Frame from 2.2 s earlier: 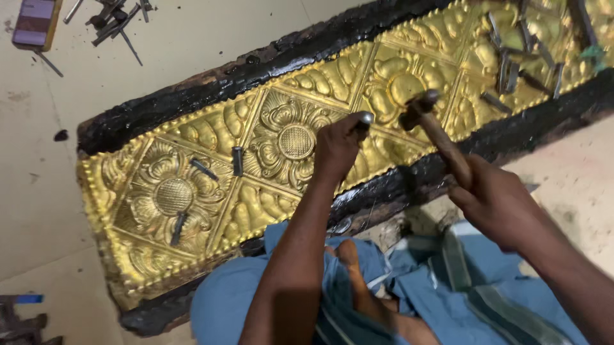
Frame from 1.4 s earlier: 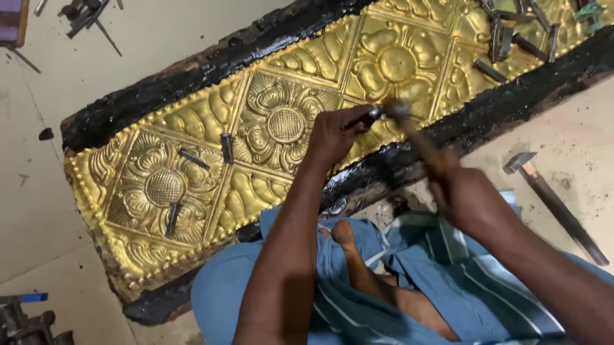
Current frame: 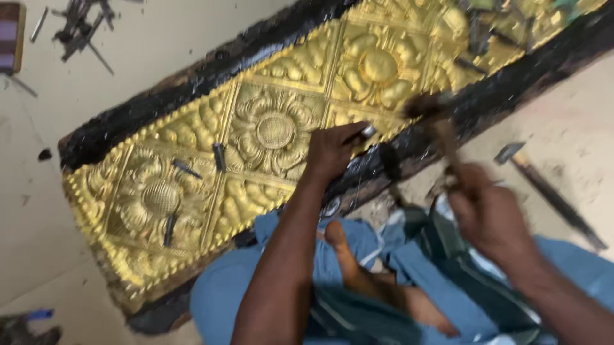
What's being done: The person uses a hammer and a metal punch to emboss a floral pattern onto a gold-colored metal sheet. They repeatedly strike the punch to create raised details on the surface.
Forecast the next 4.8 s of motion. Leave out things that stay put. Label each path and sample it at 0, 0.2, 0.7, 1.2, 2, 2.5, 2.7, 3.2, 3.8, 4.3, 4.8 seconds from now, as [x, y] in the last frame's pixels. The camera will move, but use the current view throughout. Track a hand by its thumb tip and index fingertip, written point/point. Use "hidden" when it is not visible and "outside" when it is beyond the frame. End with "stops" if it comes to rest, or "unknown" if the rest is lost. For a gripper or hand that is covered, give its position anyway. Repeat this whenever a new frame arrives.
ball-peen hammer with wooden handle: [444, 142] [592, 199] [463, 153] [490, 111] [397, 152] [415, 149] [572, 190] [529, 223] [452, 154] [481, 142] [441, 126]
steel embossing punch: [360, 136] [365, 129] [366, 135] [339, 109] [347, 132] [348, 143] [351, 143] [354, 147] [363, 149] [314, 100] [336, 119]
left hand: [359, 138]/[365, 120] [359, 136]/[368, 117] [364, 138]/[370, 120] [344, 117]/[342, 97] [344, 135]/[352, 120] [348, 144]/[354, 124] [347, 145]/[357, 127] [353, 152]/[361, 133] [356, 153]/[365, 137] [322, 105]/[328, 85] [337, 122]/[344, 106]
right hand: [453, 194]/[453, 171] [462, 195]/[470, 177] [449, 206]/[460, 182] [485, 184]/[487, 171] [416, 189]/[424, 175] [425, 193]/[438, 180] [493, 200]/[486, 201] [427, 204]/[436, 194] [440, 197]/[452, 185] [461, 187]/[470, 183] [448, 162]/[444, 139]

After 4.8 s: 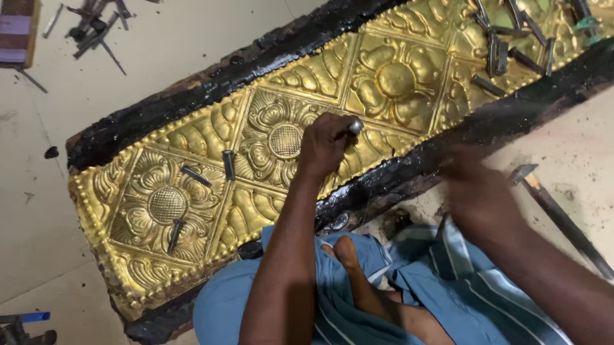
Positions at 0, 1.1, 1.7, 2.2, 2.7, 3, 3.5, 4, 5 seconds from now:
ball-peen hammer with wooden handle: [456, 144] [509, 92] [578, 73] [444, 160] [512, 106] [431, 158] [441, 156] [506, 123] [612, 264]
steel embossing punch: [349, 130] [357, 112] [352, 130] [363, 133] [363, 117] [364, 128] [365, 141] [370, 132] [373, 148]
left hand: [349, 133]/[358, 118] [352, 119]/[353, 115] [361, 135]/[362, 126] [366, 135]/[366, 119] [360, 131]/[365, 112] [366, 139]/[368, 128] [366, 138]/[372, 122] [365, 135]/[369, 122] [370, 155]/[376, 139]
right hand: [461, 180]/[459, 157] [493, 164]/[495, 163] [538, 173]/[538, 173] [460, 200]/[465, 185] [495, 185]/[491, 186] [436, 182]/[440, 164] [450, 201]/[462, 194] [483, 194]/[487, 182] [513, 219]/[511, 219]

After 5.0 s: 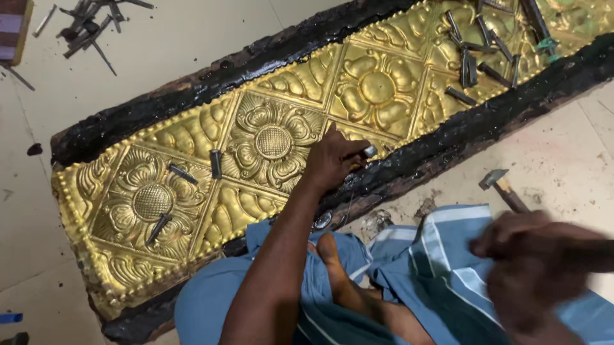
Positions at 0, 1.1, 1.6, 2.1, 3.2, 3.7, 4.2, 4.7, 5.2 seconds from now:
ball-peen hammer with wooden handle: [580, 255] [582, 192] [414, 171] [410, 168] [597, 245] [438, 186] [423, 181] [491, 159] [479, 174]
steel embossing punch: [363, 154] [345, 137] [346, 147] [350, 149] [355, 145] [361, 152] [365, 149] [373, 138] [327, 106]
left hand: [360, 161]/[366, 146] [350, 145]/[354, 132] [348, 148]/[356, 135] [354, 150]/[359, 135] [349, 149]/[361, 135] [356, 154]/[366, 143] [365, 157]/[374, 138] [364, 142]/[374, 131] [338, 119]/[340, 99]
right hand: [494, 216]/[492, 217] [490, 177]/[492, 169] [416, 199]/[419, 173] [420, 206]/[433, 199] [502, 210]/[495, 210] [431, 224]/[443, 222] [428, 218]/[440, 213] [466, 205]/[466, 209] [451, 205]/[454, 202]

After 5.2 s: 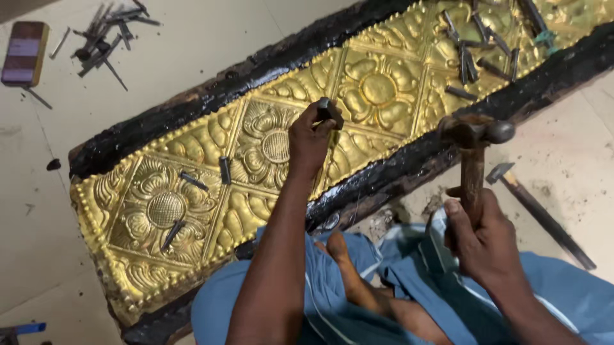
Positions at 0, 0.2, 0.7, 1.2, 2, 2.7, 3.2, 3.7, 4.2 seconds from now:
ball-peen hammer with wooden handle: [472, 168] [488, 136] [459, 108] [497, 67] [386, 118] [465, 92] [403, 121] [397, 132] [418, 140]
steel embossing punch: [322, 110] [330, 117] [339, 117] [334, 110] [326, 127] [330, 130] [342, 129] [336, 122] [341, 134]
left hand: [334, 122]/[334, 103] [332, 122]/[333, 103] [338, 117]/[339, 106] [335, 120]/[332, 111] [333, 125]/[330, 111] [334, 132]/[334, 120] [342, 133]/[344, 122] [340, 131]/[344, 120] [347, 132]/[348, 120]
right hand: [447, 200]/[450, 197] [483, 186]/[477, 191] [453, 167]/[456, 176] [473, 131]/[465, 132] [397, 147]/[412, 144] [425, 144]/[429, 124] [413, 156]/[421, 143] [409, 158]/[416, 148] [414, 168]/[422, 147]

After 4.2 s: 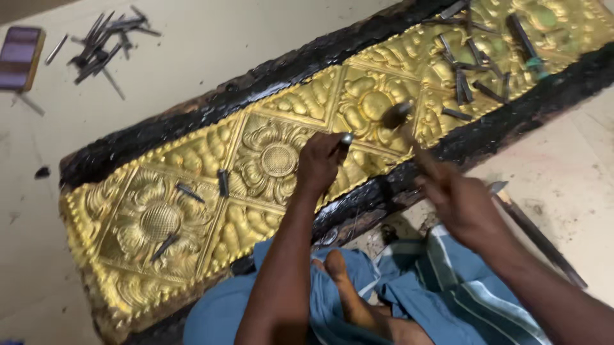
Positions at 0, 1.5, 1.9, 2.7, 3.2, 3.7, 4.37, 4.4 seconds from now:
ball-peen hammer with wooden handle: [419, 150] [544, 95] [497, 84] [454, 99] [525, 80] [444, 163] [495, 109] [533, 94]
steel embossing punch: [342, 143] [346, 136] [341, 125] [344, 118] [336, 132] [321, 135] [335, 154] [337, 153]
left hand: [348, 141]/[349, 129] [344, 139]/[344, 124] [340, 137]/[342, 125] [338, 132]/[338, 117] [335, 139]/[336, 123] [331, 141]/[331, 130] [345, 157]/[339, 144] [346, 158]/[340, 144]
right hand: [416, 178]/[424, 157] [451, 173]/[457, 167] [452, 156]/[459, 153] [439, 156]/[443, 145] [453, 140]/[461, 139] [442, 199]/[449, 204] [488, 182]/[491, 185] [500, 179]/[497, 180]

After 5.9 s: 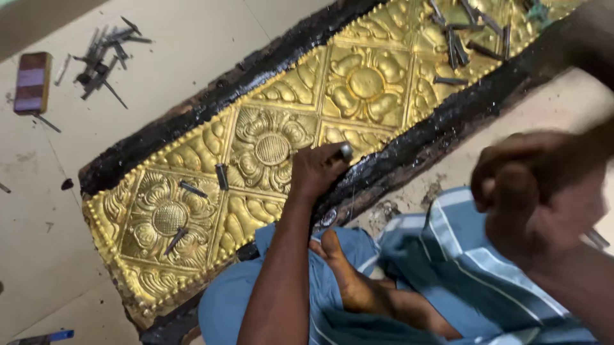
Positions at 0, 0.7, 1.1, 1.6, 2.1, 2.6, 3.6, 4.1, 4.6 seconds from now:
ball-peen hammer with wooden handle: [595, 125] [410, 160] [424, 157] [585, 101] [575, 171] [527, 206] [429, 166] [548, 183] [448, 147]
steel embossing punch: [341, 154] [346, 159] [347, 163] [340, 137] [343, 148] [349, 156] [346, 155] [349, 144] [342, 143]
left hand: [349, 160]/[344, 146] [348, 167]/[347, 150] [356, 167]/[344, 158] [344, 141]/[344, 127] [342, 151]/[349, 139] [347, 161]/[351, 152] [340, 153]/[346, 149] [351, 151]/[353, 136] [337, 145]/[346, 134]
right hand: [429, 175]/[441, 169] [417, 183]/[428, 173] [434, 185]/[445, 180] [503, 155]/[502, 151] [481, 163]/[475, 179] [425, 192]/[434, 182] [427, 196]/[441, 193] [421, 190]/[432, 183] [428, 187]/[433, 182]

